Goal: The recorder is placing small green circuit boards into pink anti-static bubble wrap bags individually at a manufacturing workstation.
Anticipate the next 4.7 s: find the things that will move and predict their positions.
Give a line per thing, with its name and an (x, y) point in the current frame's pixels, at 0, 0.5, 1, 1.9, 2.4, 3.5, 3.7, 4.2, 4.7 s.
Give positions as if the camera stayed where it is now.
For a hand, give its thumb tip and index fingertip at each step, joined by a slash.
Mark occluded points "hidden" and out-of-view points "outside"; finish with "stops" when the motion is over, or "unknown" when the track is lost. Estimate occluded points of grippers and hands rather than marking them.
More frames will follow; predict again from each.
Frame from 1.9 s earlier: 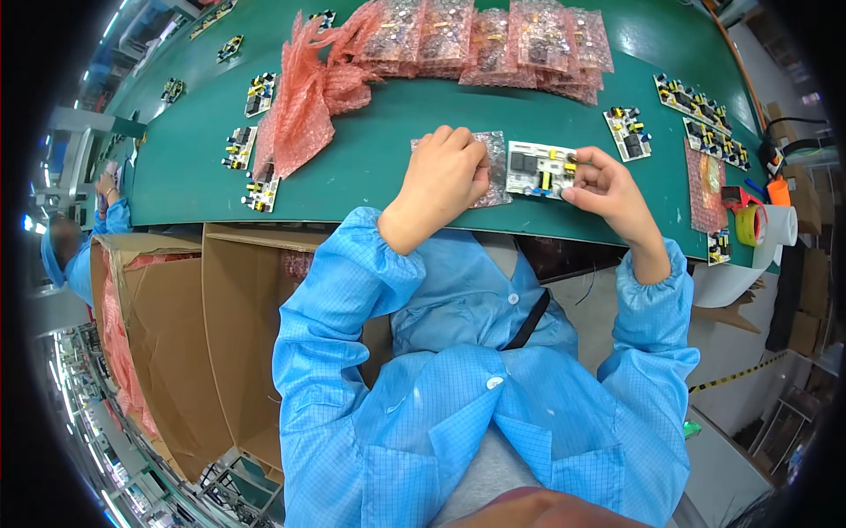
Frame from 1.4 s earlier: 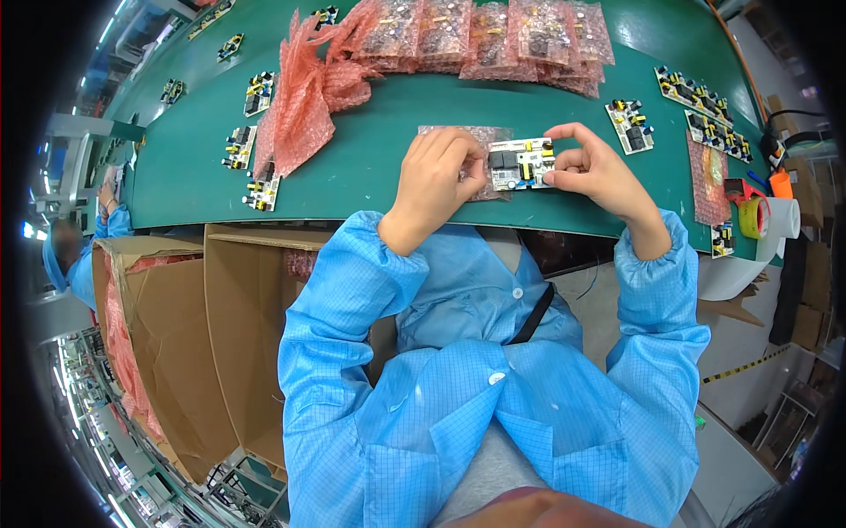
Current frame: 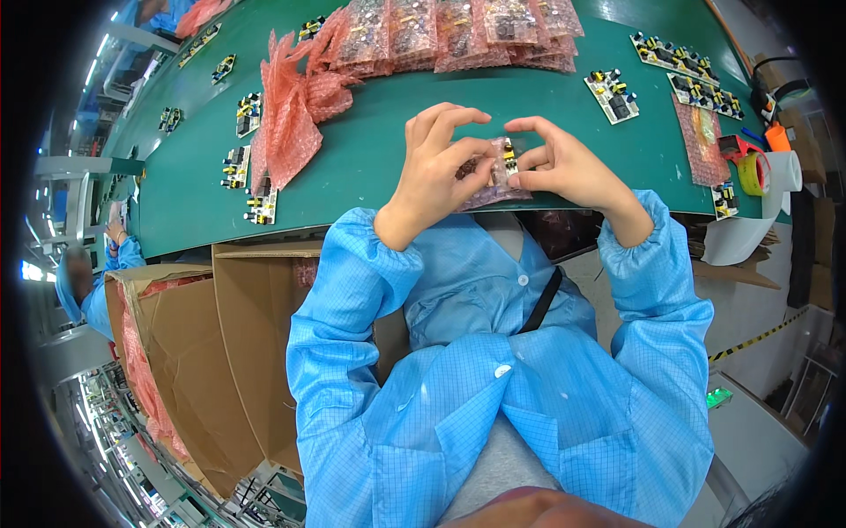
small circuit board with yellow components: (494, 164) (482, 162) (414, 151) (416, 170) (418, 171) (386, 120) (387, 115) (382, 122) (377, 128)
pink bubble wrap bag: (478, 174) (474, 167) (406, 151) (412, 174) (409, 171) (378, 121) (381, 116) (384, 122) (387, 128)
pink bubble wrap bag: hidden hidden hidden hidden hidden hidden (298, 130) (405, 71) (535, 130)
left hand: (485, 162)/(489, 153) (490, 172)/(498, 162) (382, 139)/(388, 118) (417, 153)/(437, 140) (405, 159)/(426, 142) (309, 129)/(292, 122) (306, 120)/(297, 121) (425, 98)/(423, 91) (532, 147)/(533, 119)
right hand: (515, 177)/(506, 132) (492, 178)/(481, 138) (450, 159)/(436, 111) (456, 182)/(422, 120) (456, 176)/(424, 118) (407, 135)/(400, 100) (411, 125)/(405, 95) (483, 115)/(472, 87) (577, 91)/(611, 66)

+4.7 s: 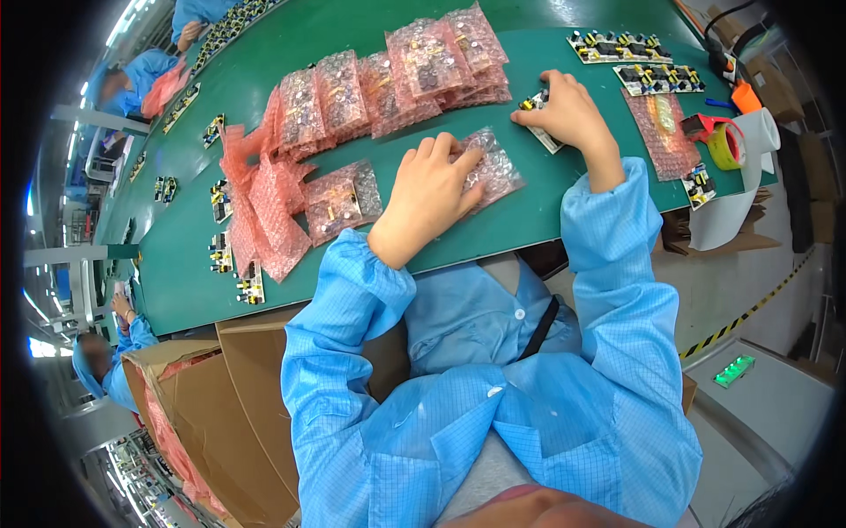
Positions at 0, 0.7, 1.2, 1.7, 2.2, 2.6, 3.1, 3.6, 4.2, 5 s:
small circuit board with yellow components: (545, 119) (536, 176) (547, 209) (526, 174) (520, 177) (515, 176) (504, 173) (508, 173) (505, 167) (494, 178)
pink bubble wrap bag: (481, 172) (460, 175) (458, 176) (464, 174) (465, 183) (467, 182) (465, 188) (468, 184) (465, 178) (462, 188)
left hand: (481, 189)/(477, 161) (472, 179)/(471, 169) (468, 174)/(466, 168) (471, 171)/(467, 163) (476, 172)/(477, 165) (479, 174)/(479, 165) (482, 176)/(481, 168) (473, 181)/(470, 168) (464, 164)/(460, 155) (465, 166)/(466, 161)
right hand: (520, 114)/(550, 77) (560, 160)/(556, 141) (573, 198)/(558, 178) (547, 185)/(542, 160) (543, 185)/(540, 162) (535, 187)/(535, 160) (521, 188)/(523, 158) (524, 184)/(527, 161) (523, 184)/(526, 152) (511, 192)/(513, 162)

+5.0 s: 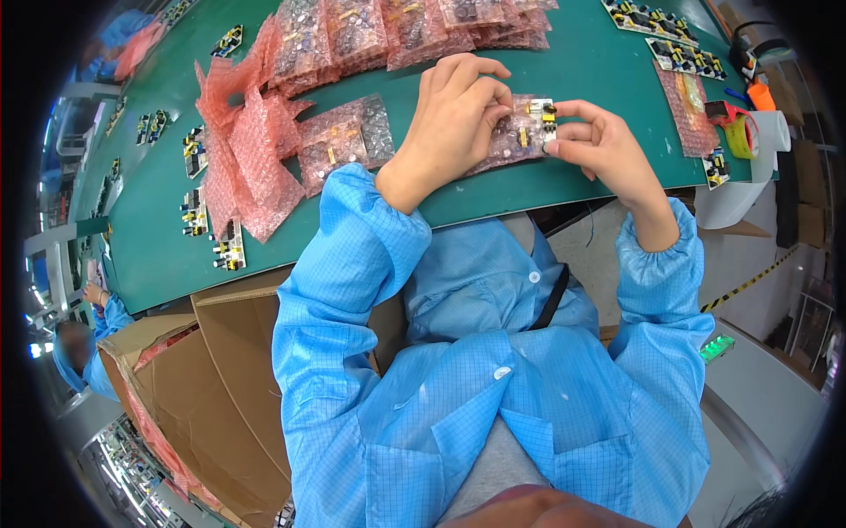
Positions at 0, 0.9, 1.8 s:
small circuit board with yellow components: (525, 128) (526, 123) (512, 146)
pink bubble wrap bag: (494, 133) (507, 124) (480, 155)
left hand: (499, 110)/(504, 104) (498, 100)/(501, 79) (498, 161)/(528, 121)
right hand: (548, 145)/(547, 114) (553, 144)/(548, 114) (551, 176)/(529, 111)

